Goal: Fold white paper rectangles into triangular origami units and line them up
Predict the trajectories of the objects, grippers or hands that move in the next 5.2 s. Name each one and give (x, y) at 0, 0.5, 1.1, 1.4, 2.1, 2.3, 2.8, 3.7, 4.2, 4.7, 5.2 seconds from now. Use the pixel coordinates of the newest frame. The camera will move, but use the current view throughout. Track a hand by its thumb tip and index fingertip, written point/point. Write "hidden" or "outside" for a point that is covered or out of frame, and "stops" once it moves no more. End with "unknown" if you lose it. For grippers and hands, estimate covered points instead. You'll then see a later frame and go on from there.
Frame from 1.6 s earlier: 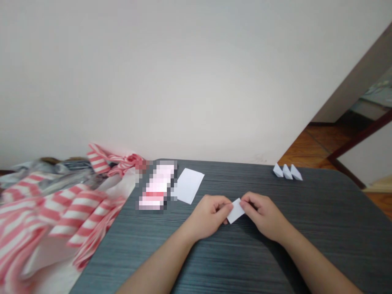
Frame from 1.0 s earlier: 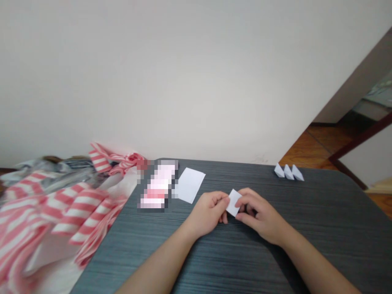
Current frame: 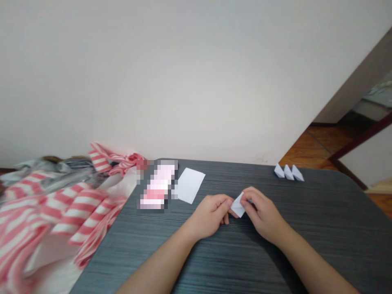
left hand: (234, 201)/(238, 216) (233, 205)/(236, 218) (234, 205)/(236, 218) (232, 208)/(235, 220) (235, 208)/(239, 223) (236, 211)/(239, 224) (234, 210)/(238, 224) (238, 211)/(238, 225) (235, 209)/(238, 225) (234, 208)/(236, 222) (234, 208)/(236, 222)
right hand: (243, 201)/(243, 207) (243, 202)/(243, 210) (245, 201)/(243, 206) (244, 202)/(241, 207) (244, 200)/(242, 205) (244, 199)/(243, 206) (243, 201)/(243, 206) (241, 203)/(241, 209) (242, 203)/(241, 208) (239, 207)/(237, 194) (240, 206)/(236, 193)

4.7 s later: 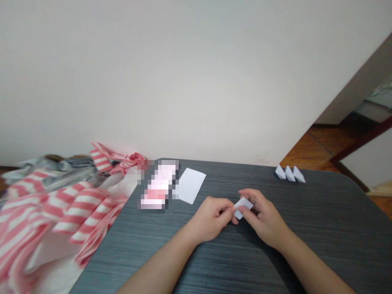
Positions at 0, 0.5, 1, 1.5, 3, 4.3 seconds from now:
left hand: (235, 210)/(237, 223) (235, 210)/(237, 223) (235, 209)/(237, 224) (234, 209)/(237, 224) (236, 212)/(234, 223) (233, 206)/(231, 216)
right hand: (241, 208)/(238, 195) (241, 207)/(238, 194) (240, 206)/(238, 197) (239, 210)/(240, 217) (237, 212)/(239, 221) (242, 206)/(245, 215)

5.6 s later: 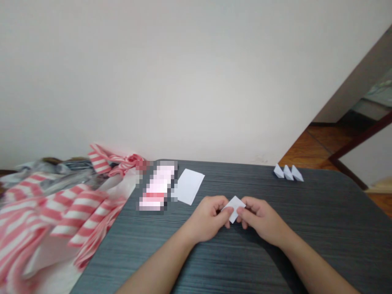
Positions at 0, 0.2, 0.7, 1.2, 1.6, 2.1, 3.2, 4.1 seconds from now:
left hand: (232, 208)/(230, 221) (234, 210)/(231, 222) (233, 208)/(229, 219) (233, 204)/(231, 214) (231, 201)/(228, 213) (234, 212)/(234, 220) (235, 209)/(232, 218) (232, 208)/(230, 213)
right hand: (236, 210)/(238, 218) (236, 212)/(238, 219) (238, 210)/(241, 217) (240, 207)/(243, 216) (247, 201)/(237, 190) (242, 208)/(240, 213) (236, 210)/(232, 209) (239, 210)/(239, 218)

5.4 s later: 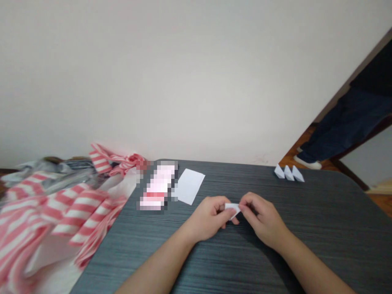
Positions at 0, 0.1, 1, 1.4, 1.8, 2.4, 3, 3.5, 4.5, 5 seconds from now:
right hand: (242, 206)/(242, 212) (242, 206)/(242, 212) (241, 207)/(241, 214) (241, 206)/(244, 215) (238, 208)/(242, 219) (238, 209)/(240, 221) (237, 210)/(239, 221) (236, 210)/(240, 222) (241, 206)/(243, 218) (242, 204)/(245, 217)

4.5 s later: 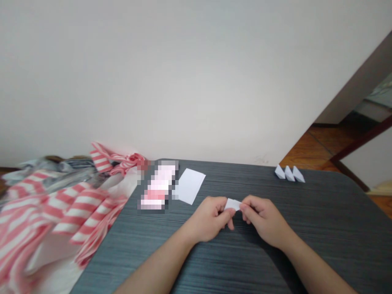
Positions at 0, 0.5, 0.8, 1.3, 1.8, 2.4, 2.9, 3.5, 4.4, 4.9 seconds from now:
folded white paper: (233, 205) (234, 203) (234, 204) (230, 207) (228, 209) (229, 207) (229, 209) (232, 202) (232, 215) (237, 215)
left hand: (234, 211)/(233, 226) (234, 211)/(233, 224) (233, 212)/(232, 226) (232, 214)/(233, 226) (234, 214)/(234, 223) (233, 211)/(234, 219) (234, 207)/(234, 215) (234, 208)/(232, 218) (234, 204)/(239, 221) (239, 217)/(240, 222)
right hand: (241, 206)/(243, 219) (242, 204)/(245, 217) (242, 204)/(244, 218) (237, 209)/(239, 218) (238, 210)/(240, 220) (241, 209)/(242, 217) (242, 211)/(244, 219) (245, 203)/(249, 211) (241, 207)/(240, 215) (239, 208)/(237, 211)

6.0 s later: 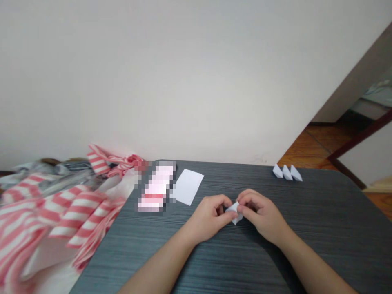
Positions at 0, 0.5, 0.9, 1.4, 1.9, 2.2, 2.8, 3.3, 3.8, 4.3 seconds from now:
folded white paper: (235, 212) (236, 214) (236, 216) (237, 220) (237, 221) (236, 219) (234, 213) (234, 213) (237, 210) (237, 210)
left hand: (237, 214)/(233, 215) (236, 214)/(230, 219) (235, 212)/(230, 222) (237, 214)/(229, 224) (235, 216)/(231, 226) (235, 213)/(232, 225) (233, 208)/(228, 218) (234, 209)/(227, 220) (232, 206)/(229, 221) (232, 205)/(230, 220)

